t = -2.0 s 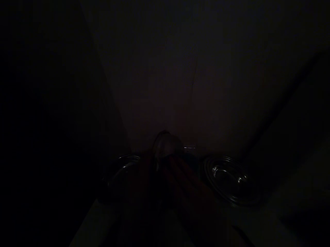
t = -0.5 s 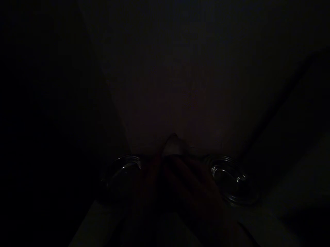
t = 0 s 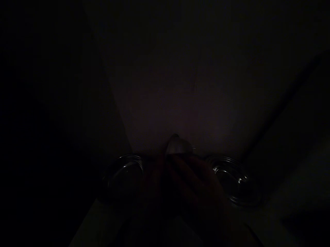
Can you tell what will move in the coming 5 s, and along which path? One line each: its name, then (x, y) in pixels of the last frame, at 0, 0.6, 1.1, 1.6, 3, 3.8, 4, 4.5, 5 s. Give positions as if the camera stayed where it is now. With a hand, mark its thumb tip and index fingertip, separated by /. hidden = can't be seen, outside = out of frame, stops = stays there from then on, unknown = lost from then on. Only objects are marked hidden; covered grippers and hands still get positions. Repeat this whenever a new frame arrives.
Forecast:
small steel dish: (176, 148) (171, 150) (176, 151) (180, 159) (176, 150) (175, 156) (175, 158) (173, 151) (172, 146)
dark cloth: (176, 182) (174, 183) (183, 192) (189, 190) (179, 184) (178, 182) (185, 187) (180, 179) (181, 176)
left hand: (165, 154)/(174, 157) (162, 154)/(169, 154) (173, 164)/(174, 161) (181, 165)/(181, 167) (166, 160)/(168, 160) unknown
right hand: (177, 181)/(167, 164) (176, 183)/(165, 170) (181, 176)/(172, 160) (188, 165)/(181, 150) (177, 178)/(168, 164) (176, 179)/(168, 164) (183, 167)/(176, 151) (182, 169)/(174, 154) (185, 175)/(173, 159)

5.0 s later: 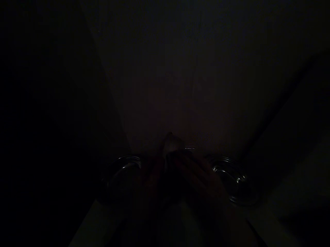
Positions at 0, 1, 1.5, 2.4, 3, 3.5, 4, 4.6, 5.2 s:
small steel dish: (171, 146) (171, 147) (174, 146) (174, 147) (174, 148) (174, 148) (178, 149) (179, 151) (179, 155)
dark cloth: (179, 175) (177, 177) (180, 181) (179, 183) (178, 184) (176, 183) (180, 187) (183, 190) (185, 190)
right hand: (184, 174)/(172, 158) (183, 183)/(171, 169) (182, 176)/(172, 159) (182, 172)/(172, 159) (179, 176)/(170, 163) (177, 179)/(168, 166) (181, 175)/(174, 161) (186, 169)/(178, 155) (189, 166)/(181, 152)

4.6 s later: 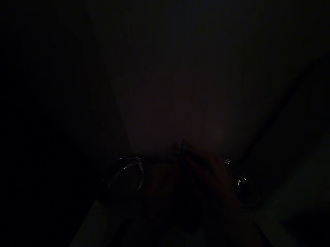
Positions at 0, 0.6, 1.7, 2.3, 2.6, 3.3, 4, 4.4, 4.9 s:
small steel dish: (182, 153) (183, 156) (182, 155) (182, 155) (180, 151) (181, 150) (183, 150) (186, 151) (185, 162)
dark cloth: (189, 192) (190, 193) (187, 188) (187, 189) (184, 186) (185, 185) (187, 186) (191, 192) (194, 195)
right hand: (190, 172)/(183, 157) (194, 169)/(186, 154) (194, 168)/(185, 156) (198, 167)/(188, 155) (187, 180)/(177, 172) (192, 178)/(181, 168) (188, 181)/(176, 169) (192, 173)/(182, 159) (195, 166)/(186, 152)

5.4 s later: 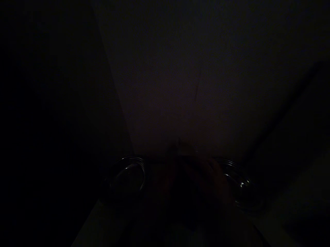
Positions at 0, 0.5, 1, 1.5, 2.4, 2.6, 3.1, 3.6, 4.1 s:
small steel dish: (183, 151) (184, 151) (183, 153) (185, 159) (184, 165) (184, 167) (183, 165) (187, 171) (187, 175)
dark cloth: (187, 191) (185, 191) (185, 190) (192, 197) (183, 191) (196, 193) (192, 190) (199, 194) (201, 194)
left hand: (179, 160)/(182, 156) (180, 165)/(186, 165) (177, 162)/(181, 164) (177, 167)/(182, 166) unknown
right hand: (189, 175)/(179, 161) (189, 174)/(180, 162) (185, 181)/(175, 168) (193, 171)/(185, 159) (187, 177)/(180, 165) (195, 167)/(186, 156) (193, 170)/(184, 159) (195, 168)/(186, 156) (196, 167)/(187, 156)

